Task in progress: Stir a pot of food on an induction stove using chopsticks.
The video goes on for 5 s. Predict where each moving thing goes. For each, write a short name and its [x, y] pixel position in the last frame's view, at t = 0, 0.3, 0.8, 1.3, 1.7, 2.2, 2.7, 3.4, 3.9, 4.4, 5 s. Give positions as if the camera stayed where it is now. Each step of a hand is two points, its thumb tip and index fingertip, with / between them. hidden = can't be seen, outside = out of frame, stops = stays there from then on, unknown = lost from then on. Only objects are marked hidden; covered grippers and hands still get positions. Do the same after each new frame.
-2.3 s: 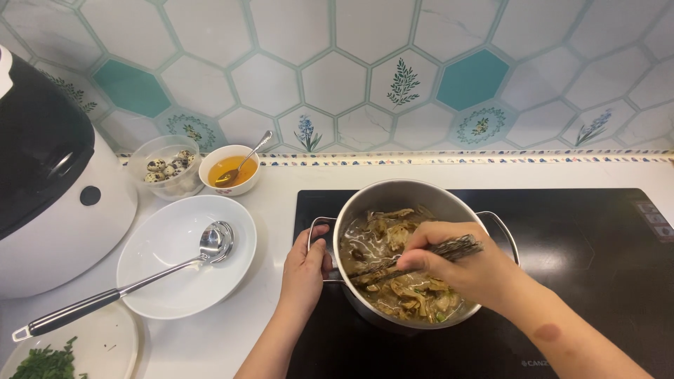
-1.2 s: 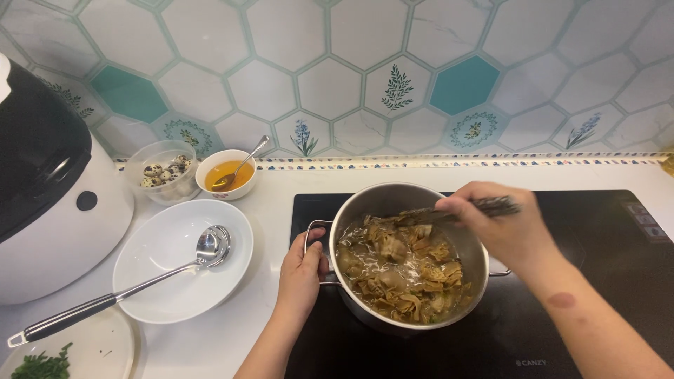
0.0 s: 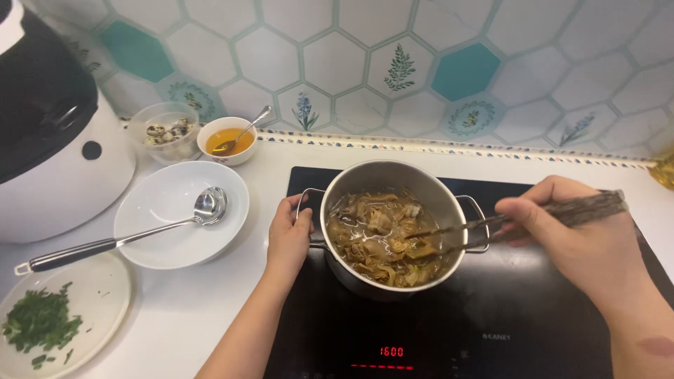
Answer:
pair of dark wooden chopsticks: [514, 225] [458, 267] [436, 255] [454, 260] [491, 235] [524, 240] [511, 243] [494, 244] [524, 236] [510, 226] [470, 202]
right hand: [509, 203]/[507, 209] [443, 268]/[448, 264] [422, 265]/[425, 260] [455, 229]/[447, 236] [499, 205]/[492, 221] [528, 206]/[519, 228] [524, 220]/[512, 227] [499, 235]/[494, 231] [543, 221]/[530, 224] [512, 220]/[507, 214] [464, 197]/[463, 191]

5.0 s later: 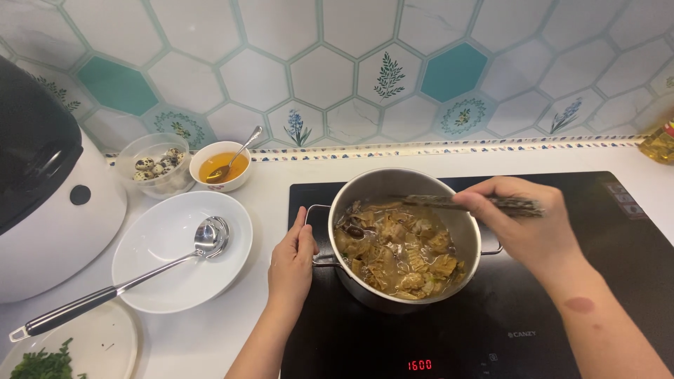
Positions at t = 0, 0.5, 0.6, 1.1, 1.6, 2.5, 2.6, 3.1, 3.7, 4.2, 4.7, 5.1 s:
pair of dark wooden chopsticks: [469, 204] [449, 206] [422, 218] [445, 205] [445, 225] [480, 240] [515, 228] [501, 235] [511, 210] [502, 213] [477, 222] [479, 223]
left hand: [308, 228]/[303, 209] [309, 228]/[303, 209] [310, 228]/[304, 210] [309, 228]/[303, 210] [309, 229]/[303, 210] [309, 229]/[304, 209] [309, 227]/[303, 209] [309, 228]/[304, 209] [309, 227]/[305, 209] [308, 228]/[315, 227] [309, 228]/[304, 209] [306, 226]/[316, 226]
right hand: [462, 200]/[461, 195] [446, 193]/[448, 196] [422, 209]/[424, 208] [437, 202]/[437, 199] [448, 213]/[442, 213] [490, 205]/[478, 225] [520, 190]/[507, 213] [502, 193]/[492, 221] [506, 175]/[500, 189] [497, 179]/[488, 186] [466, 206]/[467, 210] [471, 195]/[469, 208]

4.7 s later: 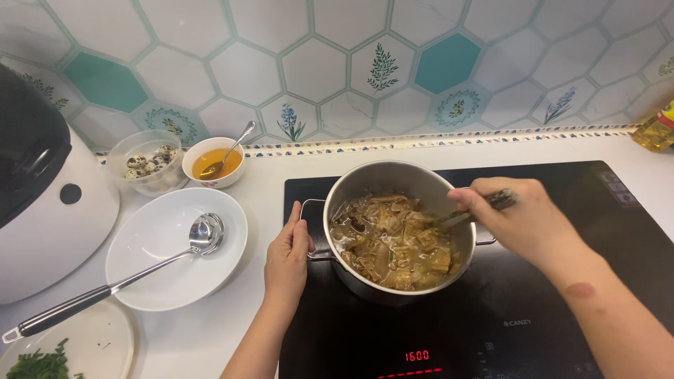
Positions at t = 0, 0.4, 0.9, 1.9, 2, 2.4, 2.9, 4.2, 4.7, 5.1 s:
pair of dark wooden chopsticks: [472, 212] [474, 212] [479, 223] [474, 231] [494, 220] [491, 228] [452, 210] [498, 187] [502, 181] [477, 200]
left hand: [304, 223]/[299, 204] [302, 221]/[311, 220] [306, 223]/[299, 204] [306, 223]/[300, 205] [306, 223]/[300, 204] [305, 224]/[300, 205] [304, 223]/[302, 206] [302, 221]/[313, 242] [306, 223]/[308, 208] [306, 224]/[300, 205]
right hand: [460, 197]/[461, 200] [465, 185]/[463, 198] [481, 198]/[471, 211] [475, 206]/[469, 221] [498, 192]/[487, 206] [488, 201]/[479, 210] [445, 205]/[446, 203] [484, 157]/[482, 171] [492, 144]/[488, 163] [463, 165]/[466, 188]

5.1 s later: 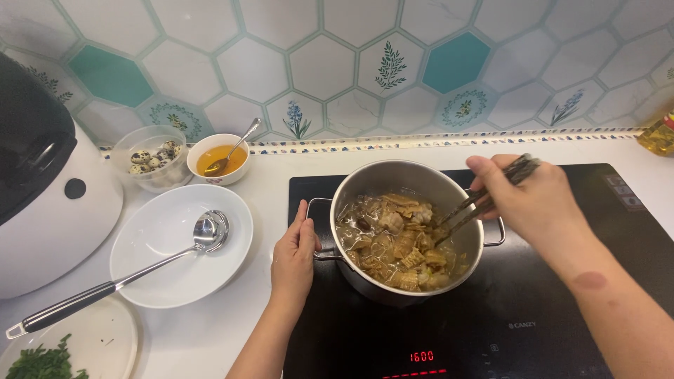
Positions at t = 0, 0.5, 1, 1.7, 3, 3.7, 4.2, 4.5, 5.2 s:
pair of dark wooden chopsticks: [485, 201] [465, 236] [481, 221] [473, 226] [472, 204] [468, 213] [426, 239] [458, 224] [422, 257]
right hand: [473, 165]/[474, 188] [456, 218]/[461, 225] [456, 200]/[462, 214] [453, 204]/[459, 217] [465, 196]/[470, 200] [463, 214]/[466, 208] [420, 243]/[422, 235] [459, 201]/[457, 217] [400, 274]/[410, 264]

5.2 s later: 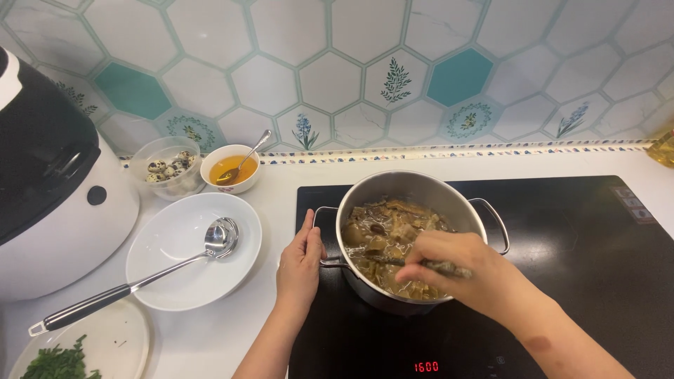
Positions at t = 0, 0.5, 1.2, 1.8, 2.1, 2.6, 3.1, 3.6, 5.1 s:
pair of dark wooden chopsticks: [423, 264] [464, 233] [454, 247] [476, 234] [499, 224] [480, 242] [485, 213] [499, 206] [456, 208]
right hand: [402, 280]/[412, 271] [463, 213]/[460, 226] [454, 208]/[449, 232] [479, 192]/[474, 218] [515, 178]/[505, 204] [458, 229]/[475, 239] [485, 193]/[484, 202] [500, 172]/[499, 187] [461, 196]/[461, 202]

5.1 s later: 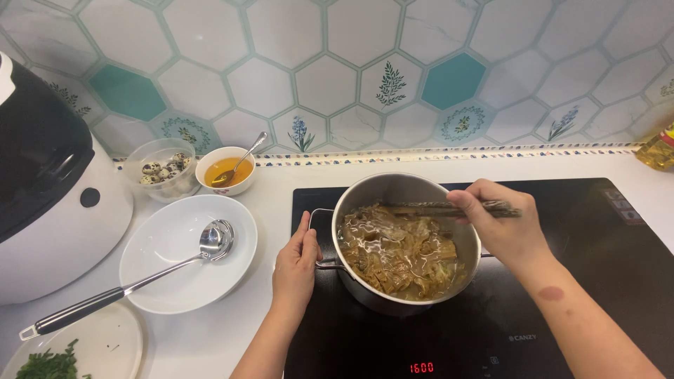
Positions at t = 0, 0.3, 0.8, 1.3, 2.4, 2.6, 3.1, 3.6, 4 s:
pair of dark wooden chopsticks: [451, 210] [466, 207] [470, 205] [480, 209] [517, 217] [487, 237] [519, 226] [464, 256] [509, 228]
right hand: [455, 197]/[455, 204] [468, 183]/[467, 197] [480, 188]/[476, 200] [481, 193]/[477, 198] [514, 171]/[515, 200] [473, 196]/[477, 217] [523, 176]/[528, 196] [454, 254]/[463, 256] [500, 195]/[509, 210]

